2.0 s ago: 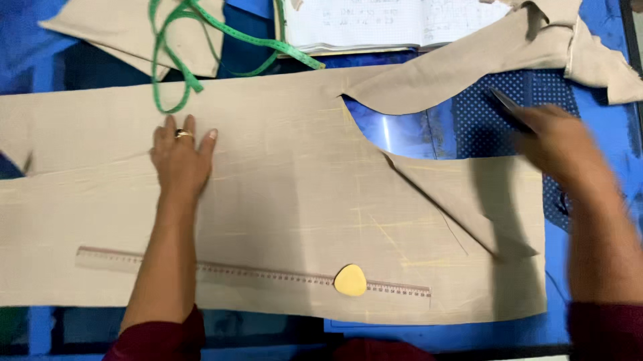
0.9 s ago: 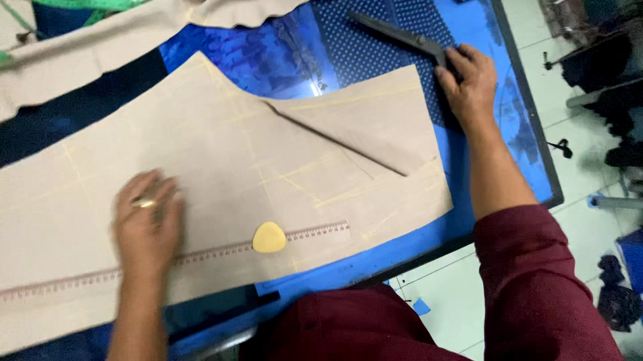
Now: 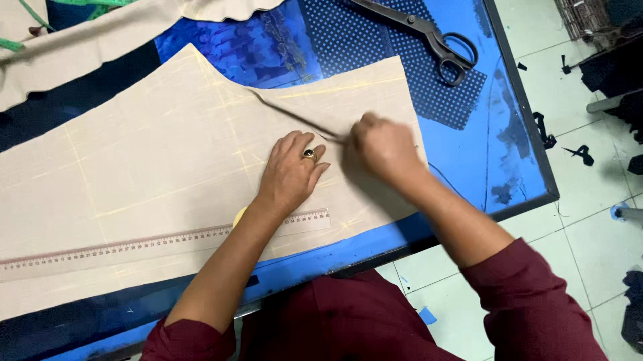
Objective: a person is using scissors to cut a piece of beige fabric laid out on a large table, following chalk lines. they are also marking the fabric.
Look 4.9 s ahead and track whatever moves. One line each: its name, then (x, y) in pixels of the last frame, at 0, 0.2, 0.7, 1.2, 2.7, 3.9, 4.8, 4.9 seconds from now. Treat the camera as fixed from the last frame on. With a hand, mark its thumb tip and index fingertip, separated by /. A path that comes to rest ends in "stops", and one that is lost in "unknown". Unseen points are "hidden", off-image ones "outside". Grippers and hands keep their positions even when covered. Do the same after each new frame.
clear plastic ruler: (166, 247) (166, 247) (166, 247) (166, 247) (251, 194) (255, 212) (265, 222) (265, 224)
yellow tailor's chalk: (239, 216) (239, 216) (239, 216) (239, 216) (298, 335) (317, 303) (415, 146) (418, 143)
left hand: (327, 166)/(323, 149) (331, 166)/(327, 139) (338, 166)/(328, 125) (167, 212)/(162, 201) (199, 256)/(181, 207) (257, 249)/(241, 192) (262, 244)/(247, 188) (262, 244)/(247, 188)
right hand: (361, 138)/(362, 137) (382, 90)/(377, 91) (371, 51)/(373, 34) (325, 151)/(324, 138) (302, 333)/(301, 327) (321, 294)/(323, 300) (413, 147)/(423, 148) (415, 143)/(428, 156)

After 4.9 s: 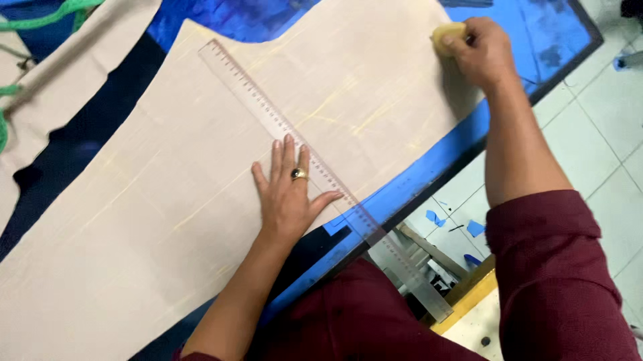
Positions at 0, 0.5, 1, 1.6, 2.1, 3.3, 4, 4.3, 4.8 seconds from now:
clear plastic ruler: (323, 183) (324, 180) (325, 183) (325, 184) (322, 186) (358, 222) (339, 221) (229, 219) (193, 262)
yellow tailor's chalk: (449, 38) (446, 35) (440, 29) (416, 94) (378, 129) (341, 172) (394, 260) (325, 315) (282, 341)
chalk-lined beige trouser panel: (216, 175) (222, 178) (219, 179) (213, 184) (208, 192) (201, 197) (163, 222) (71, 293) (71, 293)
left hand: (341, 194)/(304, 146) (342, 194)/(305, 146) (342, 193)/(305, 147) (342, 195)/(305, 146) (341, 196)/(301, 135) (305, 195)/(307, 169) (313, 189)/(296, 156) (179, 246)/(141, 222) (187, 266)/(167, 238)
right hand: (447, 39)/(465, 46) (443, 36)/(461, 43) (437, 34)/(452, 42) (411, 101)/(418, 104) (374, 136)/(380, 135) (346, 175)/(342, 162) (397, 258)/(396, 260) (329, 314)/(329, 310) (286, 343)/(287, 337)

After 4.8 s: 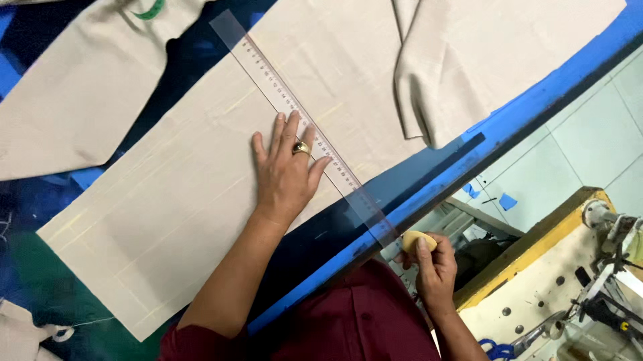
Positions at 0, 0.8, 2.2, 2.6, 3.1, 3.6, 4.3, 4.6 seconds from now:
clear plastic ruler: (327, 160) (334, 163) (370, 207) (372, 208) (373, 208) (378, 199) (482, 74) (439, 17)
yellow tailor's chalk: (418, 242) (448, 39) (382, 154) (358, 142) (411, 189) (445, 228) (626, 176) (624, 23)
chalk-lined beige trouser panel: (236, 165) (237, 160) (215, 182) (214, 182) (209, 183) (203, 191) (116, 220) (79, 232)
left hand: (328, 160)/(312, 127) (340, 165)/(312, 123) (311, 160)/(318, 146) (309, 168)/(333, 134) (309, 165)/(331, 138) (313, 168)/(327, 135) unknown
right hand: (422, 243)/(417, 241) (446, 37)/(453, 45) (387, 153)/(391, 134) (359, 147)/(357, 130) (410, 187)/(408, 173) (451, 226)/(450, 227) (641, 167)/(632, 190) (634, 7)/(630, 27)

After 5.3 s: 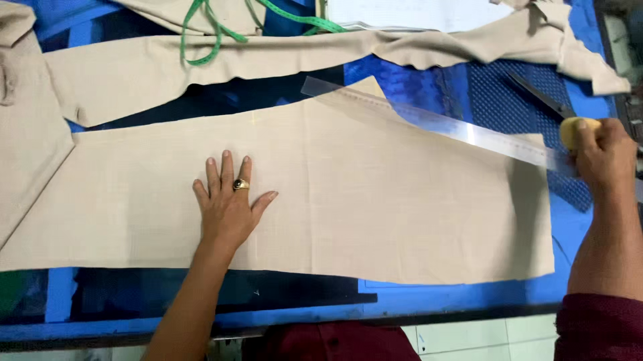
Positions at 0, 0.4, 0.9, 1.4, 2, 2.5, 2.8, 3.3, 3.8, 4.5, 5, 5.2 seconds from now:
clear plastic ruler: (462, 131) (395, 95) (381, 85) (371, 68) (356, 61) stops
yellow tailor's chalk: (579, 131) (486, 81) (451, 90) (429, 75) (428, 72) (424, 70) (424, 70) (424, 70) (424, 70) hidden hidden hidden
chalk-lined beige trouser panel: (28, 140) (28, 140) (8, 89) (11, 78) (16, 59) stops
left hand: (273, 194)/(246, 158) (237, 171)/(207, 144) (21, 175)/(8, 164) unknown
right hand: (578, 120)/(584, 132) (489, 73)/(496, 78) (451, 82)/(461, 93) (433, 65)/(435, 74) (422, 66)/(441, 68) (370, 87)/(382, 78) (368, 90)/(379, 81) (380, 90)/(379, 85) (399, 161)/(399, 159) (395, 249)/(403, 244) (396, 270)/(403, 263) (396, 271)/(405, 262)

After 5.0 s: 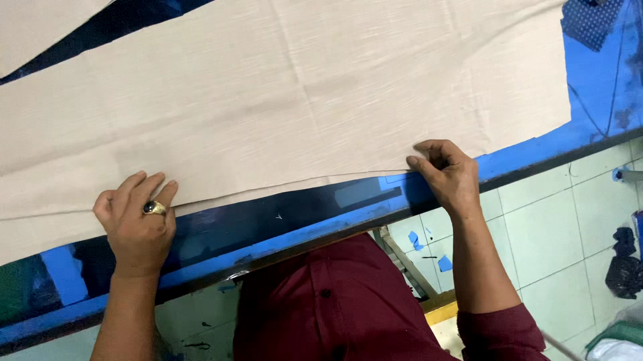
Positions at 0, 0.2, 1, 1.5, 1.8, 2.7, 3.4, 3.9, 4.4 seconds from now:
wide beige trouser panel: (281, 100) (278, 101) (270, 95) (256, 94) (257, 94) (283, 91) stops
left hand: (156, 189)/(175, 189) (157, 195)/(174, 188) (9, 216)/(17, 205) outside outside (36, 217)/(5, 182) (197, 191)/(213, 177) (314, 161)/(314, 128) (349, 152)/(346, 106)
right hand: (411, 158)/(417, 150) (411, 160)/(418, 148) (352, 138)/(370, 101) (351, 135)/(370, 97) (352, 135)/(372, 97) (334, 122)/(364, 77) (292, 140)/(285, 145) (377, 110)/(376, 111) (543, 12)/outside

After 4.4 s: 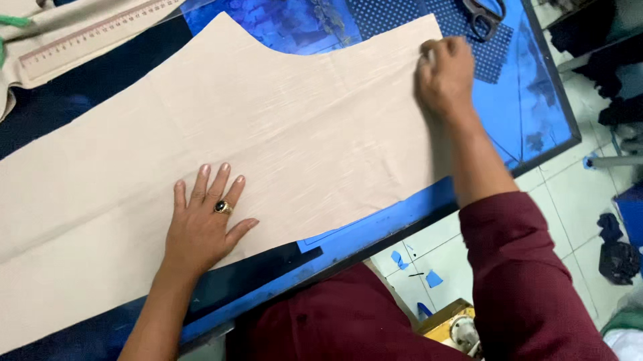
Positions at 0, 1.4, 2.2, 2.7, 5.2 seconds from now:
left hand: (255, 222)/(242, 179) (153, 251)/(145, 255) outside outside (342, 253)/(338, 247)
right hand: (424, 59)/(423, 46) (225, 208)/(221, 210) (215, 201)/(229, 149) (213, 201)/(229, 150) unknown

